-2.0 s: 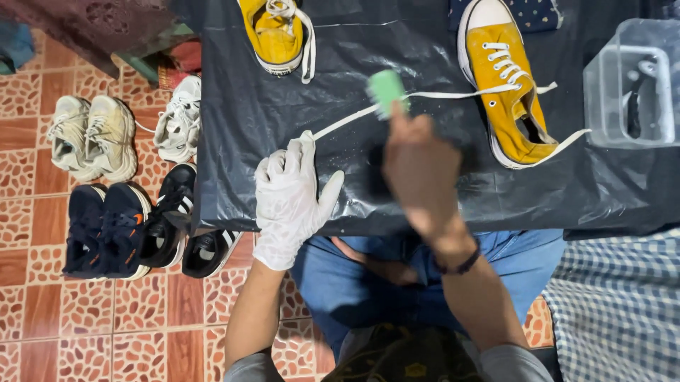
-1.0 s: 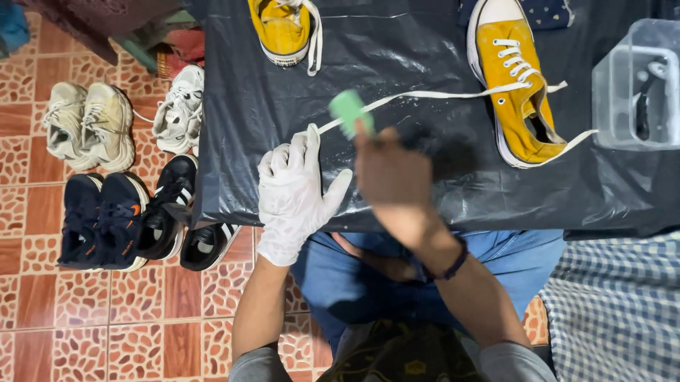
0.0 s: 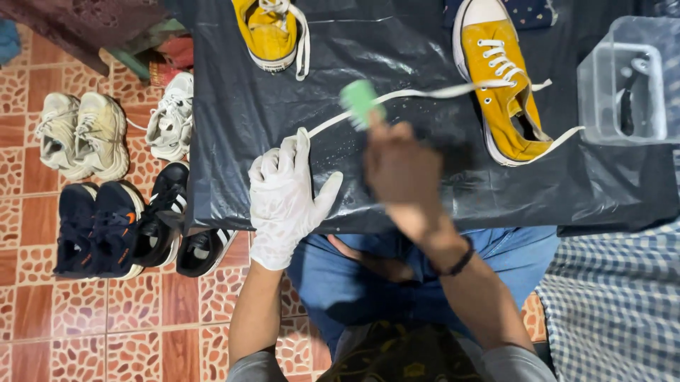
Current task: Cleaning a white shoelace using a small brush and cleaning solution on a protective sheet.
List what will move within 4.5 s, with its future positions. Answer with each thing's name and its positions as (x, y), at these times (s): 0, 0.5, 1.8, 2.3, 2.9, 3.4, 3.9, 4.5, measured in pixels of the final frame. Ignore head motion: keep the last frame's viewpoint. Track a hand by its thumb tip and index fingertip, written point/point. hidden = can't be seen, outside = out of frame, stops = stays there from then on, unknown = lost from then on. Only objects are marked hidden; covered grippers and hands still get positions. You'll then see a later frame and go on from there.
green scrub brush: (363, 106) (408, 89) (359, 101) (382, 93) (348, 114) (351, 110) (389, 96) (400, 97)
white shoelace: (406, 93) (387, 97) (408, 90) (410, 89) (408, 91) (405, 88) (409, 90) (418, 88)
right hand: (375, 142)/(374, 119) (413, 127)/(414, 102) (377, 135)/(370, 109) (392, 129)/(389, 101) (369, 133)/(367, 127) (376, 138)/(363, 107) (395, 127)/(384, 104) (406, 121)/(397, 97)

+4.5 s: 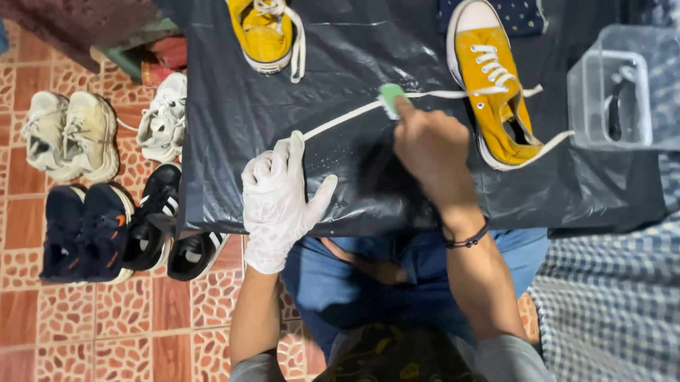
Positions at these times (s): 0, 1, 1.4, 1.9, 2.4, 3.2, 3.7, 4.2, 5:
green scrub brush: (394, 103) (414, 101) (352, 120) (328, 138) (366, 118) (375, 113) (348, 129) (360, 126) (411, 108)
white shoelace: (412, 94) (393, 101) (397, 108) (399, 112) (400, 107) (401, 103) (399, 108) (401, 109) (389, 113)
right hand: (400, 126)/(391, 103) (414, 132)/(411, 107) (364, 154)/(360, 123) (347, 166)/(335, 134) (385, 161)/(379, 141) (386, 152)/(387, 132) (365, 164)/(361, 138) (379, 159)/(371, 135) (417, 136)/(411, 121)

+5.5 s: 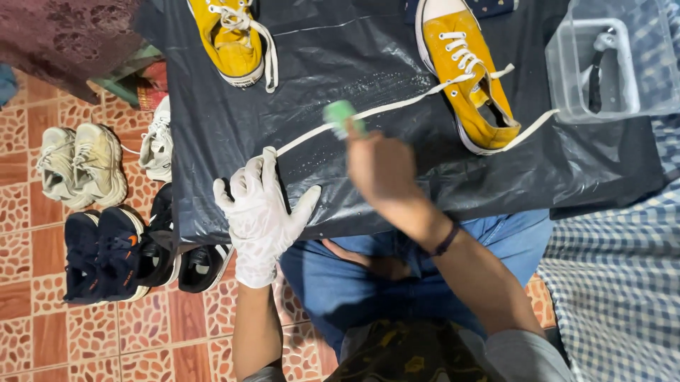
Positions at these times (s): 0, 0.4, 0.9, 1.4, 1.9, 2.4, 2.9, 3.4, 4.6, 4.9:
green scrub brush: (344, 120) (428, 93) (431, 100) (525, 65) (497, 106) (493, 113) (499, 121) (499, 136) (436, 103) (428, 111)
white shoelace: (376, 109) (373, 113) (370, 143) (402, 137) (377, 100) (367, 95) (357, 116) (445, 100) (463, 80) (457, 90)
left hand: (324, 193)/(269, 148) (323, 191)/(272, 145) (296, 173)/(277, 143) (354, 153)/(345, 144) (293, 124)/(277, 129) (275, 117)/(270, 128) (241, 134)/(225, 116) (436, 106)/(426, 76) (419, 100)/(430, 100) (420, 104)/(430, 108)
right hand: (353, 136)/(360, 148) (438, 118)/(443, 90) (453, 125)/(456, 119) (555, 102)/(552, 89) (499, 136)/(508, 127) (502, 135)/(515, 119) (511, 138)/(521, 120) (502, 146)/(514, 134) (453, 148)/(457, 107) (443, 151)/(444, 114)

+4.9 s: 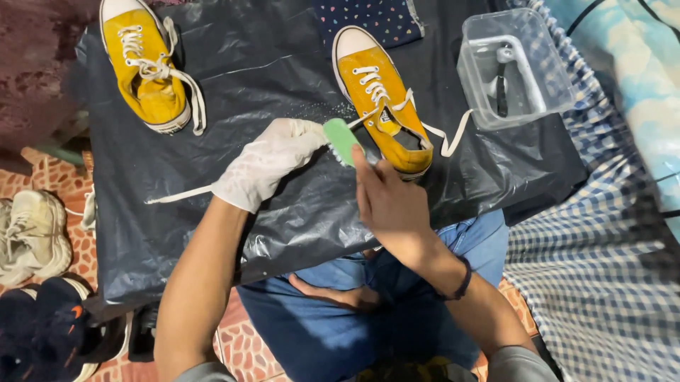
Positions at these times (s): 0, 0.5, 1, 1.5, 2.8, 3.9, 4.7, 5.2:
green scrub brush: (343, 143) (358, 136) (365, 152) (346, 140) (358, 135) (364, 129) (353, 141) (339, 152)
white shoelace: (359, 121) (341, 131) (344, 129) (357, 119) (341, 136) (342, 129) (337, 137) (354, 129)
left hand: (326, 139)/(338, 142) (329, 136)/(345, 136) (327, 136)/(340, 133) (321, 144)/(339, 135) (318, 151)/(340, 139) (315, 150)/(338, 143) (311, 152)/(331, 145) (315, 157)/(336, 148)
right hand: (366, 180)/(359, 144) (377, 175)/(370, 143) (381, 187)/(374, 156) (364, 178)/(355, 147) (373, 174)/(367, 142) (376, 173)/(369, 144) (378, 174)/(362, 145) (376, 182)/(360, 148)

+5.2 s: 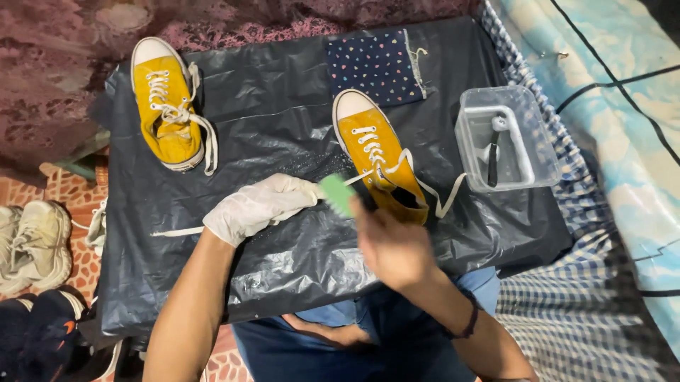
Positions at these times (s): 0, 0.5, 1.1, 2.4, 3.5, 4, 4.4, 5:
green scrub brush: (339, 196) (367, 184) (368, 180) (417, 181) (470, 201) (467, 201) (469, 203) (513, 199)
white shoelace: (355, 179) (342, 185) (347, 185) (303, 188) (275, 205) (276, 203) (269, 202) (363, 201)
left hand: (315, 203)/(336, 195) (316, 203)/(333, 200) (317, 205)/(337, 197) (222, 196)/(220, 215) (172, 248)/(168, 226) (160, 239)/(152, 235) (139, 241)/(148, 248) (167, 209)/(139, 205)
right hand: (372, 228)/(359, 195) (382, 218)/(374, 190) (384, 218)/(377, 187) (423, 211)/(437, 183) (477, 225)/(488, 202) (474, 228)/(485, 206) (477, 231)/(488, 207) (518, 232)/(527, 208)

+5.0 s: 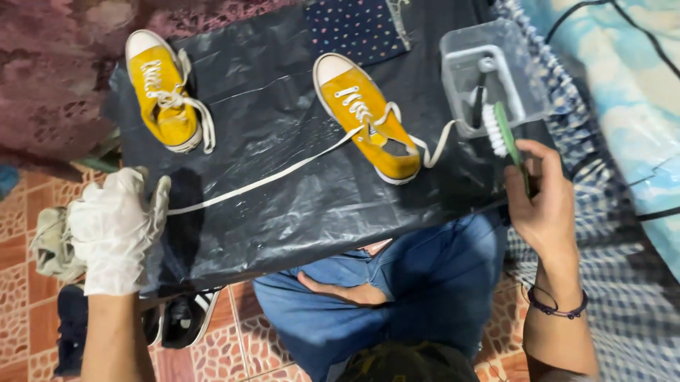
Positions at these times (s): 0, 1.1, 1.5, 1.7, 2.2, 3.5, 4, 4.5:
green scrub brush: (505, 138) (496, 82) (486, 89) (484, 92) (472, 77) (479, 89) (374, 114) (305, 123)
yellow canvas sneaker: (365, 119) (288, 123) (258, 142) (251, 135) (251, 135) (245, 146) (253, 145) (253, 142)
white shoelace: (271, 178) (271, 178) (271, 178) (271, 178) (358, 149) (323, 160) (328, 153) (314, 141)
left hand: (168, 183)/(142, 182) (320, 201)/(300, 196) (284, 218)/(262, 192) (322, 190)/(307, 162) (341, 145)/(336, 155) (261, 174)/(259, 153) (289, 142)/(278, 145) (293, 141)/(287, 151)
right hand: (512, 171)/(519, 145) (524, 108)/(521, 85) (520, 111)/(515, 87) (521, 112)/(510, 91) (499, 89)/(490, 81) (513, 113)/(510, 89) (403, 152)/(392, 117) (314, 151)/(317, 147)

